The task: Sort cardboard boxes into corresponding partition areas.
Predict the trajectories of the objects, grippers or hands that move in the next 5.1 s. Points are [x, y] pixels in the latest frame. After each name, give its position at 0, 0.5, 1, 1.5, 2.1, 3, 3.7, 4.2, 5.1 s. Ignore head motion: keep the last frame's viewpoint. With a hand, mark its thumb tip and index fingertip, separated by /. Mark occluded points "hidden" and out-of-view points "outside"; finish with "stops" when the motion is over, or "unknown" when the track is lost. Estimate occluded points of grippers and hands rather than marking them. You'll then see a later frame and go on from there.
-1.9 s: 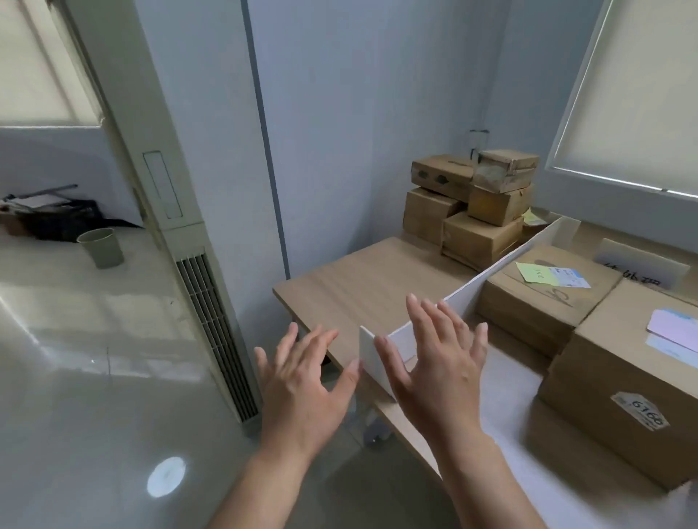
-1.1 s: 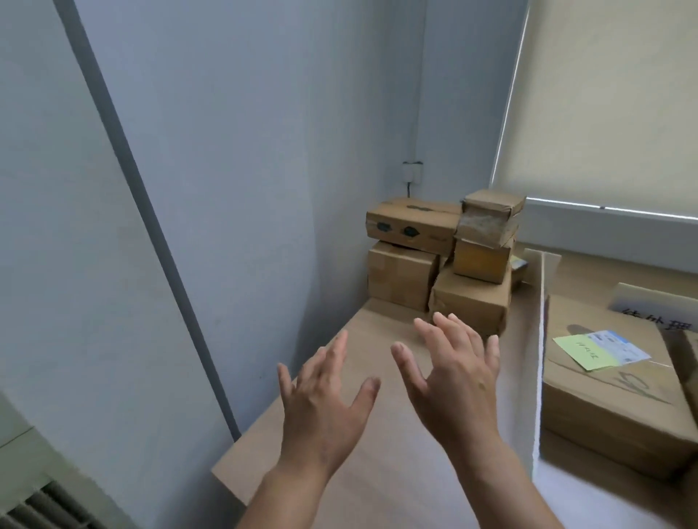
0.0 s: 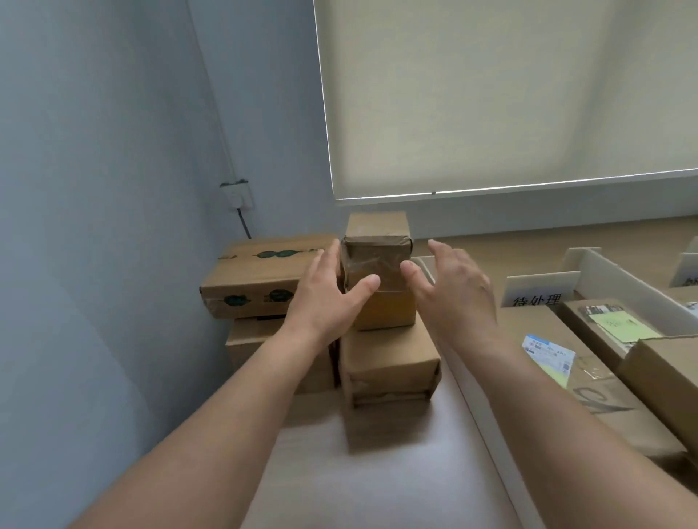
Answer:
small cardboard box with blue note: [377, 251] [379, 250] [355, 392] outside [356, 484] outside outside outside outside
left hand: [376, 273]/[336, 231] [387, 251]/[349, 217] [345, 448]/[298, 374] outside [299, 473]/[310, 463] outside outside outside outside
right hand: [406, 259]/[429, 236] [392, 254]/[412, 231] [366, 431]/[400, 375] outside [390, 460]/[384, 487] outside outside/[396, 510] [398, 527]/outside outside

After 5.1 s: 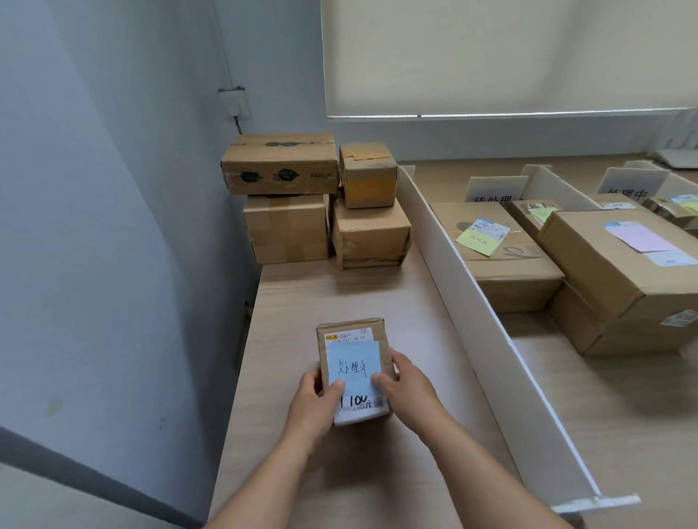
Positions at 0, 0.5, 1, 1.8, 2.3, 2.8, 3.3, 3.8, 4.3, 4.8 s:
small cardboard box with blue note: [354, 369] [380, 370] [663, 365] outside outside outside outside outside stops
left hand: [340, 384]/[331, 369] [361, 391]/[349, 349] [619, 388]/[621, 319] outside outside outside outside outside outside outside
right hand: [378, 374]/[375, 352] [401, 389]/[418, 342] [682, 394]/outside outside outside outside outside outside outside outside

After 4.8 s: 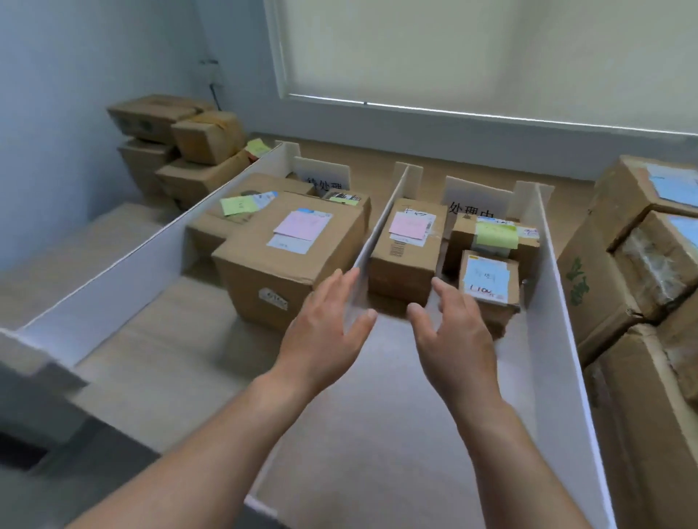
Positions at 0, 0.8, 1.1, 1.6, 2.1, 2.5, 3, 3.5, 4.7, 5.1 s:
small cardboard box with orange tape and green note: [208, 136] [208, 136] [208, 136] [208, 136] [208, 136] [208, 136] [208, 136] [210, 133] [129, 245] [127, 210]
left hand: [372, 303]/[355, 257] outside outside outside outside [8, 151]/[18, 131] [121, 133]/[125, 116] [172, 136]/[174, 121] [87, 219]/[103, 223] [75, 167]/[100, 186]
right hand: [412, 300]/[434, 268] outside outside outside [9, 195]/[49, 187] [31, 152]/[66, 148] [140, 132]/[168, 130] [184, 134]/[209, 126] [111, 225]/[124, 236] [117, 178]/[115, 200]

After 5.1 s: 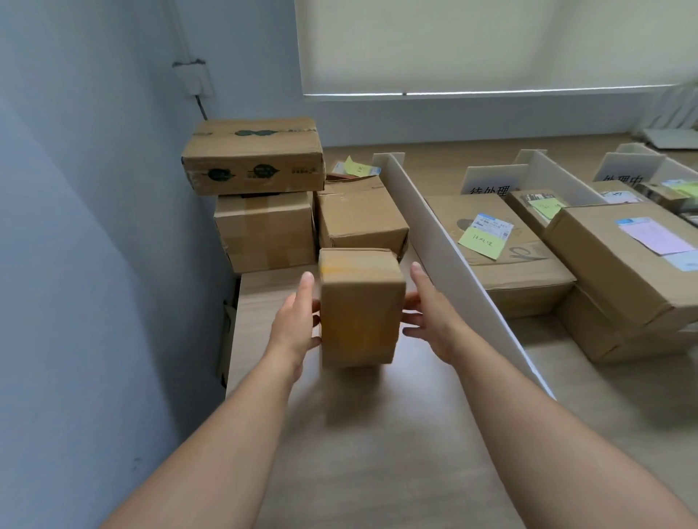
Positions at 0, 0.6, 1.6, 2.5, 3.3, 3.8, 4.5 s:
small cardboard box with orange tape and green note: [360, 307] [362, 344] [368, 360] [369, 354] [375, 377] [408, 380] outside
left hand: [307, 273]/[324, 288] [338, 336]/[330, 350] [315, 326]/[276, 330] [342, 342]/[339, 345] [360, 413]/[324, 345] [390, 421]/[350, 340] outside
right hand: [411, 264]/[390, 299] [388, 328]/[390, 343] [423, 310]/[435, 334] [389, 345]/[394, 346] [401, 401]/[410, 338] [439, 412]/[467, 339] outside

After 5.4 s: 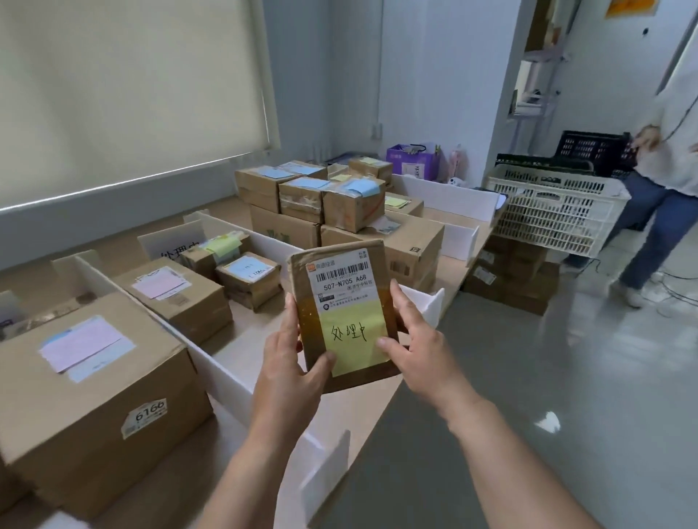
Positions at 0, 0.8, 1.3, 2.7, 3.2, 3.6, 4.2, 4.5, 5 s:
small cardboard box with orange tape and green note: [345, 316] [270, 317] [251, 322] [233, 326] [233, 326] hidden hidden hidden hidden
left hand: [331, 349]/[289, 286] [265, 339]/[232, 317] [234, 336]/[220, 324] [247, 338]/[210, 344] outside unknown
right hand: [376, 332]/[388, 273] [292, 317]/[278, 293] [268, 314]/[254, 308] [264, 299]/[241, 291] outside unknown

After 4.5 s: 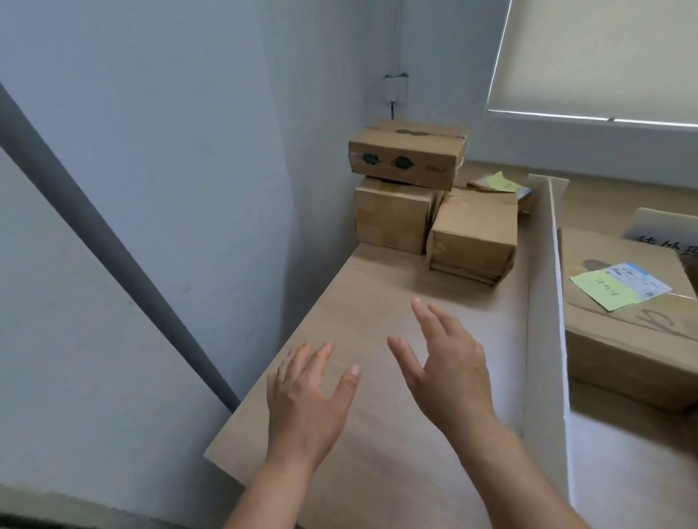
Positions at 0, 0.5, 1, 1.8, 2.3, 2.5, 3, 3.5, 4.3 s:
medium cardboard box with clear tape and green note: [473, 236] [473, 236] [473, 236] [450, 279] [439, 340] [439, 340] [437, 290] [438, 293] [428, 319]
left hand: [360, 362]/[333, 330] [366, 282]/[354, 250] [444, 243]/[430, 210] [411, 295]/[398, 258] [389, 294]/[374, 287] [414, 275]/[409, 286] [396, 216]/[399, 236] [391, 260]/[389, 264] [380, 301]/[391, 288]
right hand: [392, 335]/[413, 294] [412, 278]/[450, 250] [479, 241]/[510, 225] [454, 294]/[496, 269] [482, 310]/[506, 331] [483, 286]/[495, 313] [499, 239]/[495, 269] [467, 299]/[473, 297] [452, 320]/[456, 309]

